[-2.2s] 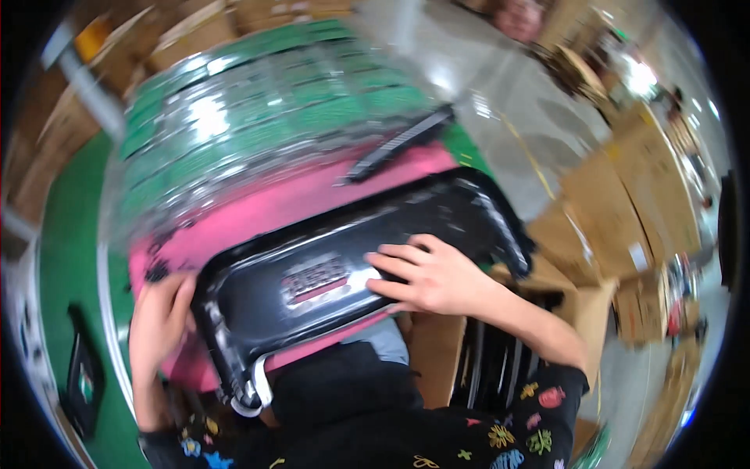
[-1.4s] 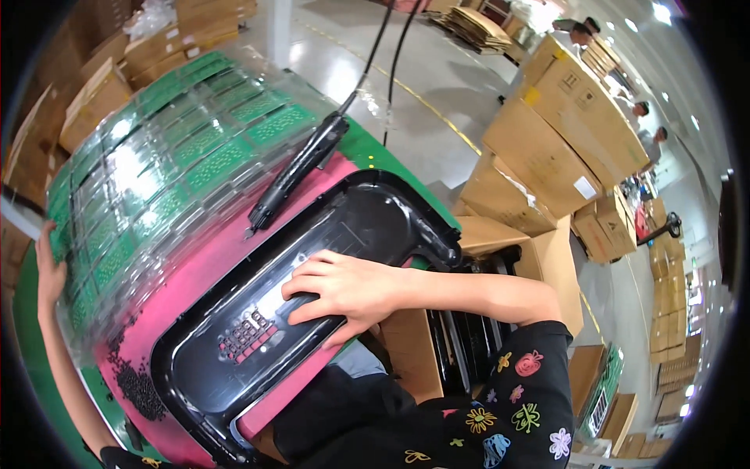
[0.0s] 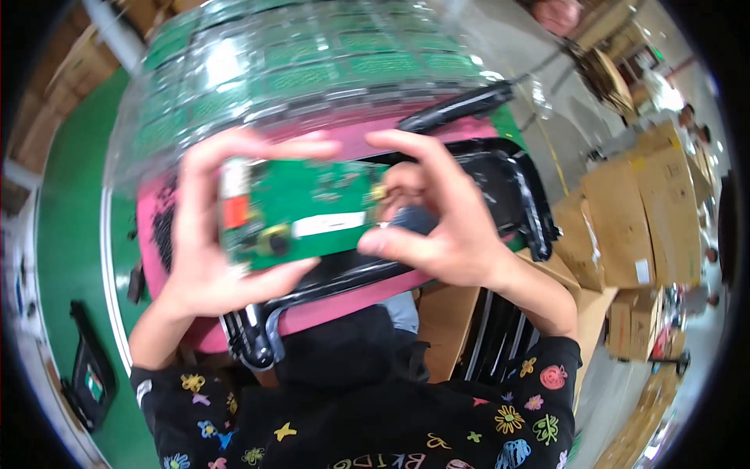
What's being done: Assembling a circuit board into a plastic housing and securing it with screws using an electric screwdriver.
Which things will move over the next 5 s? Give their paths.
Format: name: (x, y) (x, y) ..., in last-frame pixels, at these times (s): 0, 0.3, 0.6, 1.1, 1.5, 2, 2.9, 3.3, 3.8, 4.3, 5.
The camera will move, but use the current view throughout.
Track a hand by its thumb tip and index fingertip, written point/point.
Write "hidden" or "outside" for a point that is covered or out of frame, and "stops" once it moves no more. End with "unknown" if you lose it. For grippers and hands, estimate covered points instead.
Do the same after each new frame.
green circuit board: (305, 211) (339, 210) (353, 263) (342, 222) (342, 221) (346, 215) (350, 222) (343, 225) stops
black electric screwdriver: (455, 109) (455, 109) (455, 109) (455, 109) (455, 109) (455, 109) (455, 109) (455, 109) (464, 100) (426, 85) (380, 65)
left hand: (315, 258)/(272, 144) (310, 261)/(307, 165) (303, 288)/(324, 230) (305, 258)/(308, 205) (304, 261)/(307, 204) (290, 261)/(297, 200) (310, 261)/(315, 204) (305, 263)/(309, 206) (240, 222)/(241, 152) (178, 243)/(174, 209) (168, 209)/(165, 198)
right hand: (362, 242)/(373, 140) (406, 181)/(397, 172) (403, 294)/(401, 237) (392, 237)/(388, 191) (392, 237)/(387, 193) (378, 238)/(375, 188) (397, 239)/(393, 190) (395, 242)/(388, 189) (438, 130)/(456, 89) (447, 83)/(466, 66) (360, 73)/(374, 55)

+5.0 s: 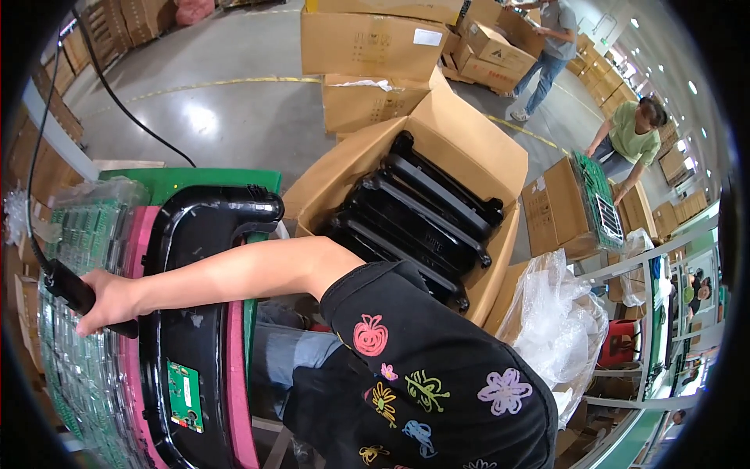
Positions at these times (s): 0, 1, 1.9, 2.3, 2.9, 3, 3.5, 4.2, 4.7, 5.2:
black electric screwdriver: (91, 301) (81, 421) (95, 431) (103, 438) (114, 288) (117, 295) (105, 346) (111, 377) (98, 367) (105, 413)
left hand: outside (146, 443)/(148, 437) (171, 447)/(170, 441) (172, 446)/(171, 442) (202, 429)/(193, 425) (202, 428)/(194, 426) (195, 434)/(192, 427) (187, 427)/(191, 436) (183, 426)/(186, 426) (189, 437)/(192, 438)
right hand: (89, 335)/(81, 312) outside/(86, 442) outside/(98, 447) outside/(113, 456) (94, 356)/(81, 341) (101, 363)/(87, 345) (123, 394)/(113, 376) (122, 409)/(111, 389) (110, 430)/(98, 411) outside/(108, 452)

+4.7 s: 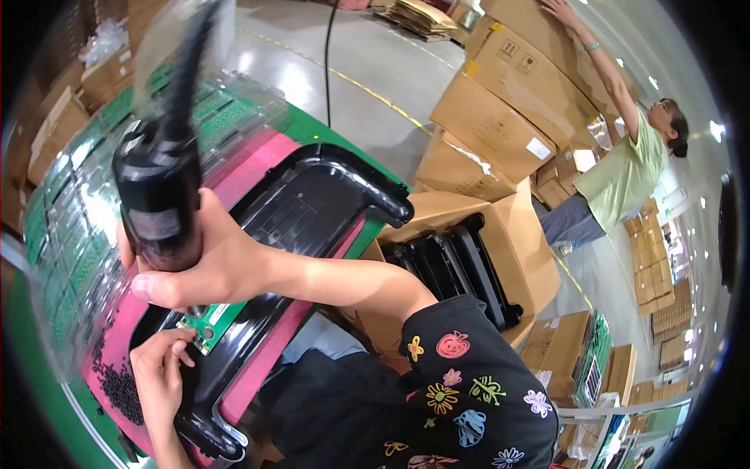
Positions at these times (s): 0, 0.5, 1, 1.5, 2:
black electric screwdriver: (166, 223) (130, 272) (132, 269) (152, 265) (132, 267)
left hand: (180, 338)/(183, 340) (174, 352)/(176, 354) (166, 347)/(171, 350) (159, 329)/(158, 338) (174, 344)/(173, 337)
right hand: (140, 294)/(136, 262) (111, 353)/(105, 313) (115, 341)/(109, 307) (140, 291)/(130, 261) (126, 322)/(120, 296)

